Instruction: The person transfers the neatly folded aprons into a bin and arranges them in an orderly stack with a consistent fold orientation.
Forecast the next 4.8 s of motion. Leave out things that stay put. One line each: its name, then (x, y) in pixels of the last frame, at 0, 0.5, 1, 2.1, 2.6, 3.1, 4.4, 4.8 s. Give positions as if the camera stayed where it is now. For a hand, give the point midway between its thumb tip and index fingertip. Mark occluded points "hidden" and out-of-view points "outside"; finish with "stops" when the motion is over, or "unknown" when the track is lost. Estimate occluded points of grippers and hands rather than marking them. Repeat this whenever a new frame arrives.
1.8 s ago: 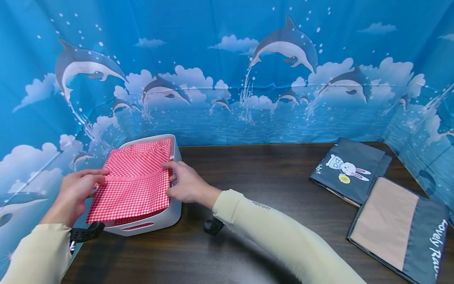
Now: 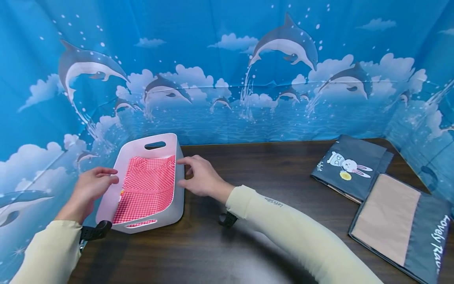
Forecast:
dark gray folded apron with bunny print: (352, 169) (352, 169) (352, 169) (352, 169) (351, 168) (348, 168) (292, 181) (281, 185)
left hand: (108, 176) (126, 170) (163, 162) (186, 165) stops
right hand: (172, 173) (194, 168) (229, 165) (300, 153) (333, 167) (330, 167) (273, 184) (261, 189)

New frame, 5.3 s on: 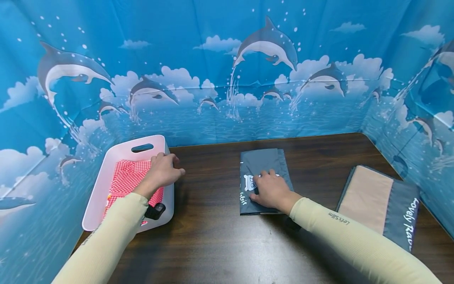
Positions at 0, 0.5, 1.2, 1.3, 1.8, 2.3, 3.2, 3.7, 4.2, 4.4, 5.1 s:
dark gray folded apron with bunny print: (265, 181) (265, 180) (265, 180) (265, 179) (258, 185) (257, 185) (257, 185) (257, 186) (255, 184) stops
left hand: (176, 167) (202, 163) (248, 197) (248, 198) (239, 206) (238, 198) (231, 188) (231, 187) (229, 185) (228, 178) (230, 183)
right hand: (247, 187) (247, 186) (249, 188) (249, 188) (240, 194) (253, 188) (268, 181) (268, 185) (265, 180) (266, 174) (260, 178)

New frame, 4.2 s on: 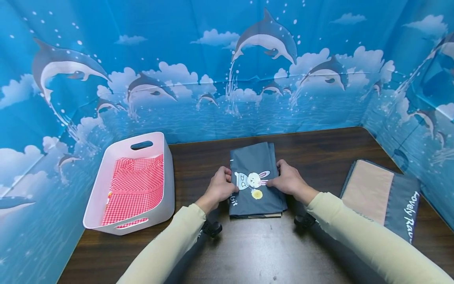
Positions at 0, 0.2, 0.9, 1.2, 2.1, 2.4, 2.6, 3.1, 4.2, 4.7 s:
dark gray folded apron with bunny print: (255, 180) (255, 179) (252, 178) (251, 176) (238, 146) (234, 148) (229, 149) (209, 153) (161, 163) (152, 159)
left hand: (229, 181) (228, 175) (229, 180) (228, 177) (212, 145) (208, 148) (203, 148) (184, 151) (134, 163) (124, 159)
right hand: (265, 176) (266, 170) (260, 175) (259, 172) (248, 143) (244, 146) (240, 146) (219, 149) (172, 158) (164, 156)

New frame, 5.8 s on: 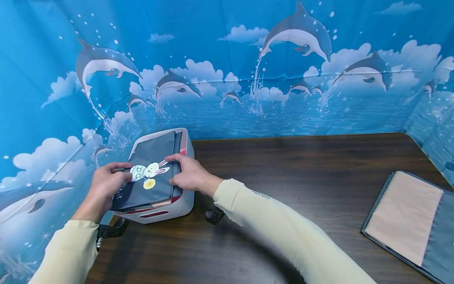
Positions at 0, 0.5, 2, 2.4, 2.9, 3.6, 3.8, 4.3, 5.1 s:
dark gray folded apron with bunny print: (150, 172) (146, 173) (146, 175) (160, 179) stops
left hand: (124, 171) (120, 173) (120, 174) (116, 176) (123, 173) (157, 168) (172, 167) (183, 169) (183, 170)
right hand: (161, 170) (158, 171) (160, 173) (160, 169) (172, 167) (216, 160) (231, 158) (269, 156) (345, 166)

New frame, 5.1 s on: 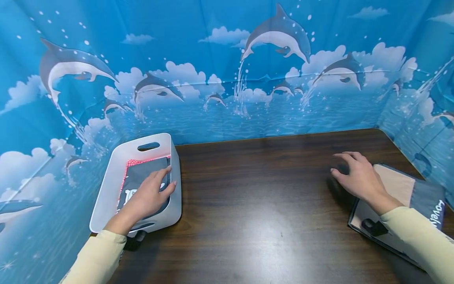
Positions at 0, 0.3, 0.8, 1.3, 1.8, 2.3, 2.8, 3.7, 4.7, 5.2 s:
beige and gray folded apron with lettering: (402, 197) (402, 197) (397, 216) (395, 216) (389, 215) (385, 215) (369, 212) (331, 203) (294, 200) (279, 202)
right hand: (328, 162) (350, 164) (366, 177) (360, 177) (349, 176) (353, 183) (334, 181) (297, 180) (261, 183) (248, 186)

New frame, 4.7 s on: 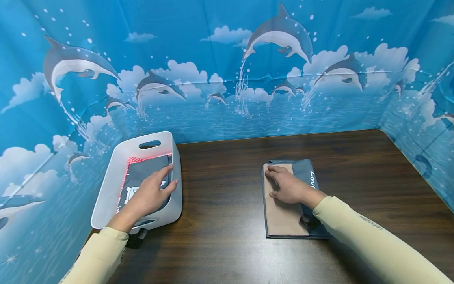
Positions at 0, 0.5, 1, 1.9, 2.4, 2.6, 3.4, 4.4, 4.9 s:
beige and gray folded apron with lettering: (294, 199) (279, 201) (271, 202) stops
right hand: (262, 183) (248, 186) (240, 187) (255, 185) (264, 185) (264, 185) (295, 184) (287, 185) (281, 188)

